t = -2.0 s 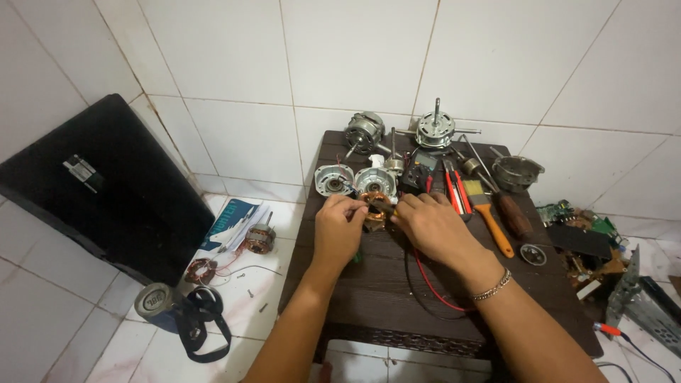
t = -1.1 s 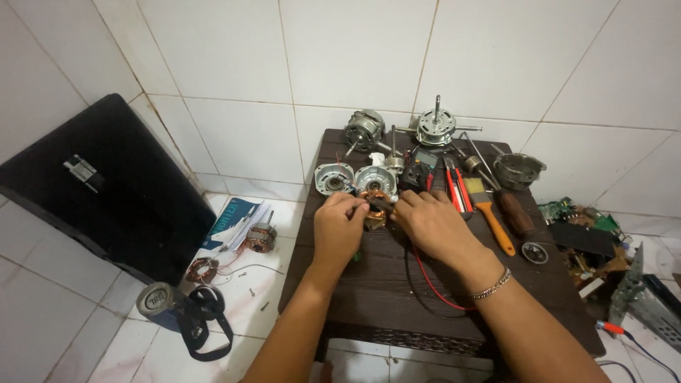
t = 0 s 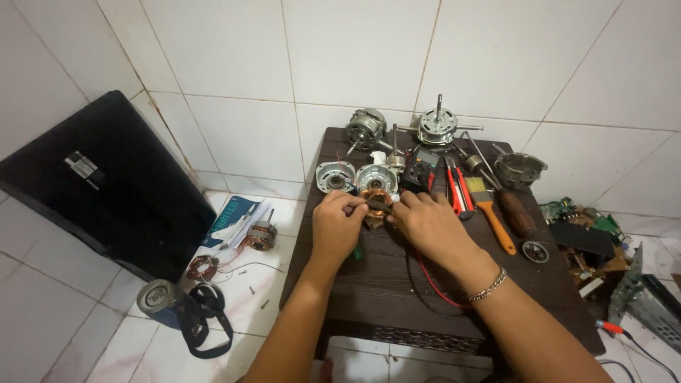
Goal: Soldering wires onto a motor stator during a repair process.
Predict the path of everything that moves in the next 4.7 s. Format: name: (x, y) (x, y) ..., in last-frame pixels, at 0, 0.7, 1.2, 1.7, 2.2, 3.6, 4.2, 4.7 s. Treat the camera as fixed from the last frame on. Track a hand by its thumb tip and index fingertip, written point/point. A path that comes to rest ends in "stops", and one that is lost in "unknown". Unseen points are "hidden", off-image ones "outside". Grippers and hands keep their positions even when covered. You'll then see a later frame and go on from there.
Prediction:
yellow-handled pliers: (387, 207) (429, 180) (433, 178) stops
right hand: (392, 217)/(399, 213) (423, 193)/(432, 192) (432, 189)/(444, 186) (378, 205)/(382, 200) (380, 207)/(383, 199) (383, 200)/(390, 205) stops

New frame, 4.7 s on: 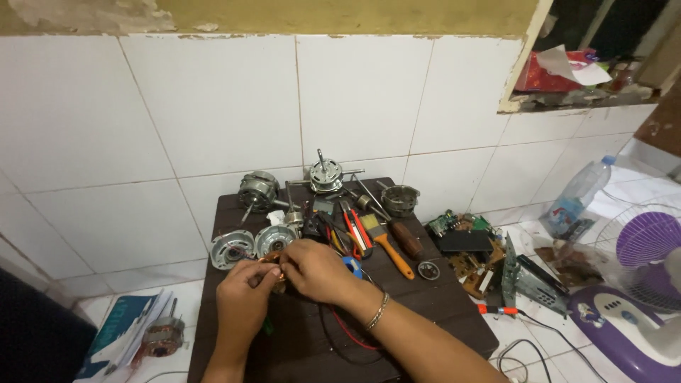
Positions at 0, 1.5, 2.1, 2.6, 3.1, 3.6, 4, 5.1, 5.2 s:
yellow-handled pliers: (333, 232) (331, 225) (332, 232) (307, 249) (300, 257) (291, 262) stops
right hand: (285, 266)/(288, 267) (323, 229)/(328, 221) (333, 241)/(345, 236) (310, 231)/(305, 232) (303, 265)/(314, 262) (300, 273)/(307, 267) stops

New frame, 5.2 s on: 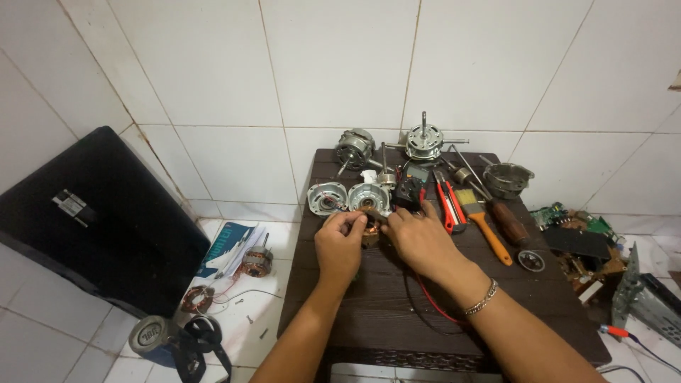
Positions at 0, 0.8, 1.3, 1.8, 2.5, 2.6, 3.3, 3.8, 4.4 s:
yellow-handled pliers: (382, 219) (437, 179) (424, 188) (435, 199) stops
left hand: (364, 220)/(361, 216) (356, 219)/(359, 213) (346, 224)/(351, 220) (352, 222)/(349, 219) (355, 221)/(350, 220) (356, 221)/(352, 220) (363, 223)/(358, 221) (365, 220)/(359, 221) (367, 226)/(368, 222)
right hand: (385, 230)/(393, 227) (432, 179)/(441, 187) (419, 196)/(431, 188) (378, 229)/(382, 226) (378, 233)/(382, 229) (378, 231)/(382, 230) (387, 236)/(393, 232) (383, 233)/(390, 229) (400, 215)/(400, 213)

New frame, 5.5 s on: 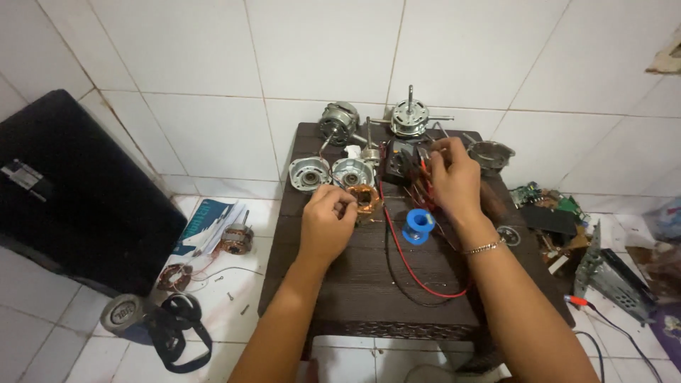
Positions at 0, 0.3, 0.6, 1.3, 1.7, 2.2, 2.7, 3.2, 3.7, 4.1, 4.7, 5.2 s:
left hand: (355, 206)/(354, 203) (347, 199)/(346, 198) (345, 196)/(346, 195) (351, 198)/(350, 197) (355, 204)/(355, 198) (353, 200)/(352, 200) stops
right hand: (435, 155)/(435, 149) (440, 158)/(436, 150) (428, 166)/(423, 163) (426, 167)/(427, 162) (418, 171)/(421, 170) (423, 169)/(424, 164) (360, 191)/(358, 188) (356, 189)/(362, 191) (362, 188)/(370, 189) (358, 198)/(362, 195) (357, 191)/(361, 189) (359, 188)/(359, 185)

